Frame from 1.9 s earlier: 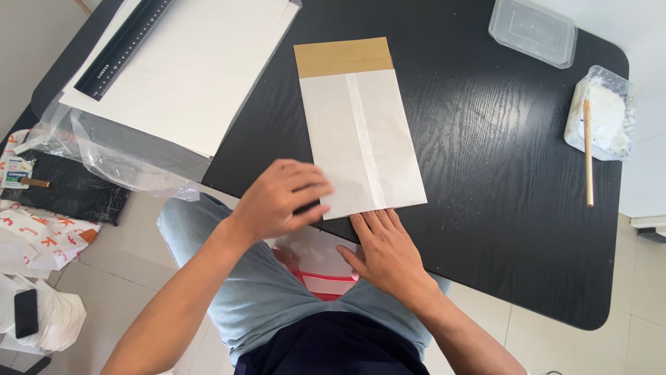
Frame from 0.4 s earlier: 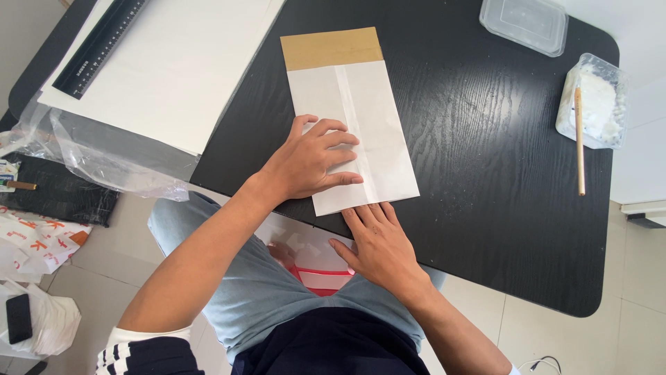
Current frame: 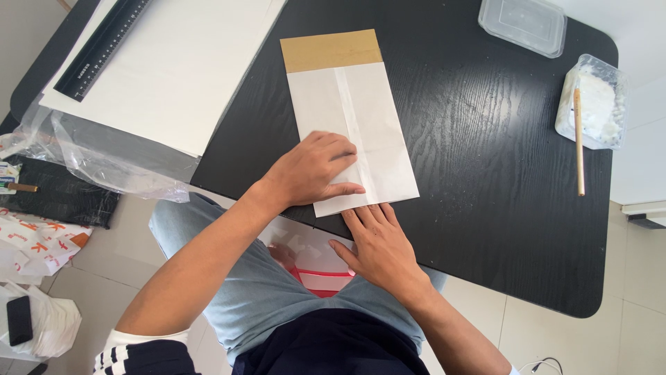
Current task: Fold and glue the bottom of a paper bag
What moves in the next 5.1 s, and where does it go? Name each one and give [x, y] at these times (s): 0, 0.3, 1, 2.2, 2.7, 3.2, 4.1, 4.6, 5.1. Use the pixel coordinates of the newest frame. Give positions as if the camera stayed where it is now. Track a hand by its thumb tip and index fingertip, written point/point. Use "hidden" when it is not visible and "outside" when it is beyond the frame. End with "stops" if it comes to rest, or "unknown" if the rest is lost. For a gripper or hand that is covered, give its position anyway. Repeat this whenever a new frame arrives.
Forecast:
left hand: [365, 192]/[353, 162] [365, 190]/[365, 158] [356, 185]/[360, 151] [330, 161]/[329, 157] [373, 170]/[370, 136] [328, 136]/[328, 132] [334, 153]/[336, 153] [406, 156]/[397, 141] [379, 157]/[376, 143]
right hand: [333, 243]/[338, 200] [335, 243]/[338, 200] [334, 244]/[337, 202] [323, 237]/[337, 195] [317, 230]/[341, 197] [319, 219]/[352, 199] [313, 222]/[338, 196] stops

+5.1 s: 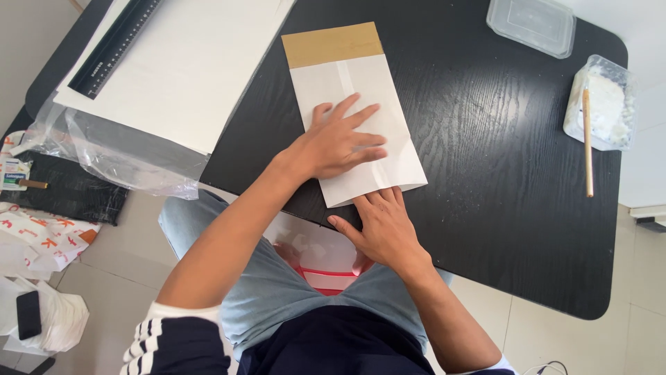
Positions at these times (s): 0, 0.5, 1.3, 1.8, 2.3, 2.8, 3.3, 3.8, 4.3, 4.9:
left hand: [388, 156]/[385, 142] [324, 159]/[324, 161] [318, 143]/[312, 151] [319, 145]/[314, 151] [318, 143]/[316, 151] [324, 149]/[324, 152] [321, 145]/[316, 153] [319, 150]/[315, 153] [318, 147]/[313, 153] [318, 142]/[309, 150]
right hand: [327, 218]/[344, 190] [330, 216]/[345, 182] [336, 193]/[362, 138] [334, 192]/[363, 130] [343, 197]/[376, 125] [340, 201]/[355, 169] [337, 208]/[351, 180] [343, 203]/[349, 161] [341, 199]/[356, 143] [419, 156]/[411, 127]

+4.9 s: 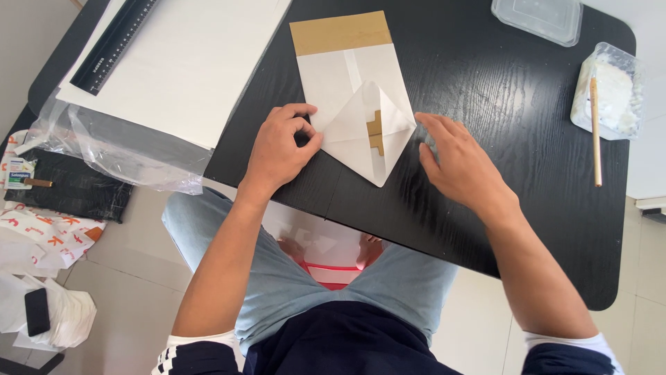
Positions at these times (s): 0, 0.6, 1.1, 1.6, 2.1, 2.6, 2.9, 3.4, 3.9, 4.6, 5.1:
left hand: [321, 135]/[312, 143] [313, 128]/[306, 134] [313, 117]/[310, 119] [333, 93]/[324, 125] [363, 53]/[390, 91] [363, 38]/[401, 88] [333, 60]/[350, 94] [318, 120]/[320, 115] stops
right hand: [423, 147]/[415, 117] [428, 158]/[410, 124] [429, 160]/[411, 123] [429, 160]/[412, 121] [430, 158]/[411, 118] [430, 158]/[412, 119] [430, 157]/[411, 118] [430, 158]/[411, 122] [430, 156]/[410, 122] [425, 167]/[404, 138] [405, 198]/[378, 177]

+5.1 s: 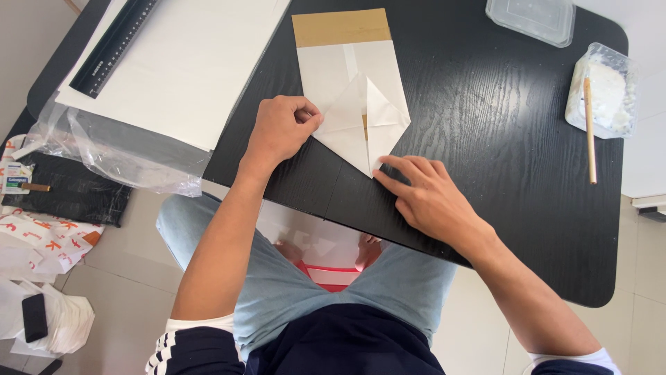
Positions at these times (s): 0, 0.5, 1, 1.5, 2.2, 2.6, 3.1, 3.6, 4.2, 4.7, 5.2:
white paper bag with brown cardboard insert: [352, 87] [351, 89] [351, 89] [349, 87] [349, 86] [349, 87] [349, 104] [346, 111] stops
left hand: [316, 120]/[319, 118] [317, 119]/[319, 118] [318, 119]/[318, 118] [322, 119]/[320, 118] [323, 118]/[319, 119] [322, 118]/[319, 120] [324, 143]/[321, 144] [368, 94]/[367, 86] [400, 126]/[400, 131] [386, 128]/[393, 127] [381, 129]/[382, 123]
right hand: [403, 197]/[376, 177] [401, 195]/[376, 183] [314, 187]/[316, 148] [311, 211]/[317, 146] [343, 247]/[348, 181] [404, 144]/[400, 114] [407, 134]/[406, 129] [404, 138]/[402, 139] stops

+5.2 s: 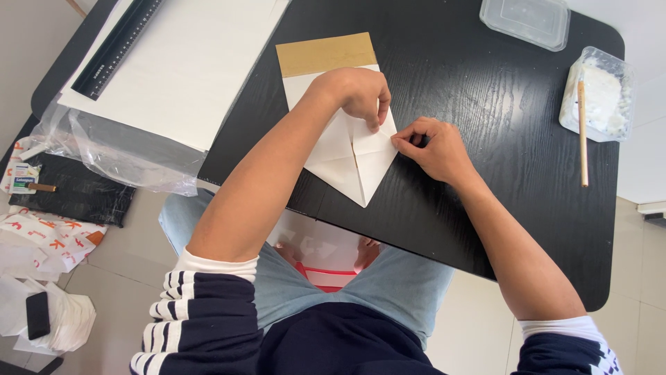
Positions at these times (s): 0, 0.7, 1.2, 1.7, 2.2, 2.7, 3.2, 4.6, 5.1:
left hand: [374, 131]/[375, 125] [355, 114]/[356, 113] [348, 115]/[355, 110] [343, 109]/[352, 111] [339, 105]/[350, 109] [306, 120]/[313, 115] [305, 148]/[310, 145] [306, 152]/[304, 154] [307, 150]/[305, 154]
right hand: [395, 141]/[394, 142] [395, 141]/[394, 142] [395, 141]/[394, 142] [395, 141]/[395, 141] [396, 141]/[395, 142] [396, 142]/[394, 133] [397, 147]/[394, 139] [318, 139]/[331, 136] [337, 115]/[347, 113]

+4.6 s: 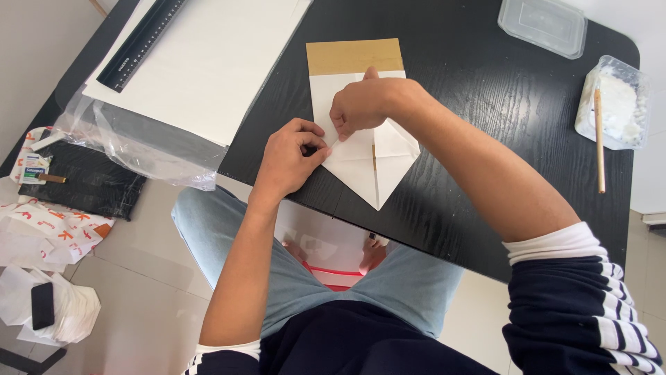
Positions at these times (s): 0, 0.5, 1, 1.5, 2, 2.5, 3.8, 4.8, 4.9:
right hand: [340, 138]/[353, 135] [361, 114]/[370, 113] [363, 111]/[370, 112] [365, 110]/[370, 112] [369, 110]/[370, 112] [367, 109]/[369, 111] outside/[355, 333] [409, 145]/[407, 143] [407, 144]/[405, 142]

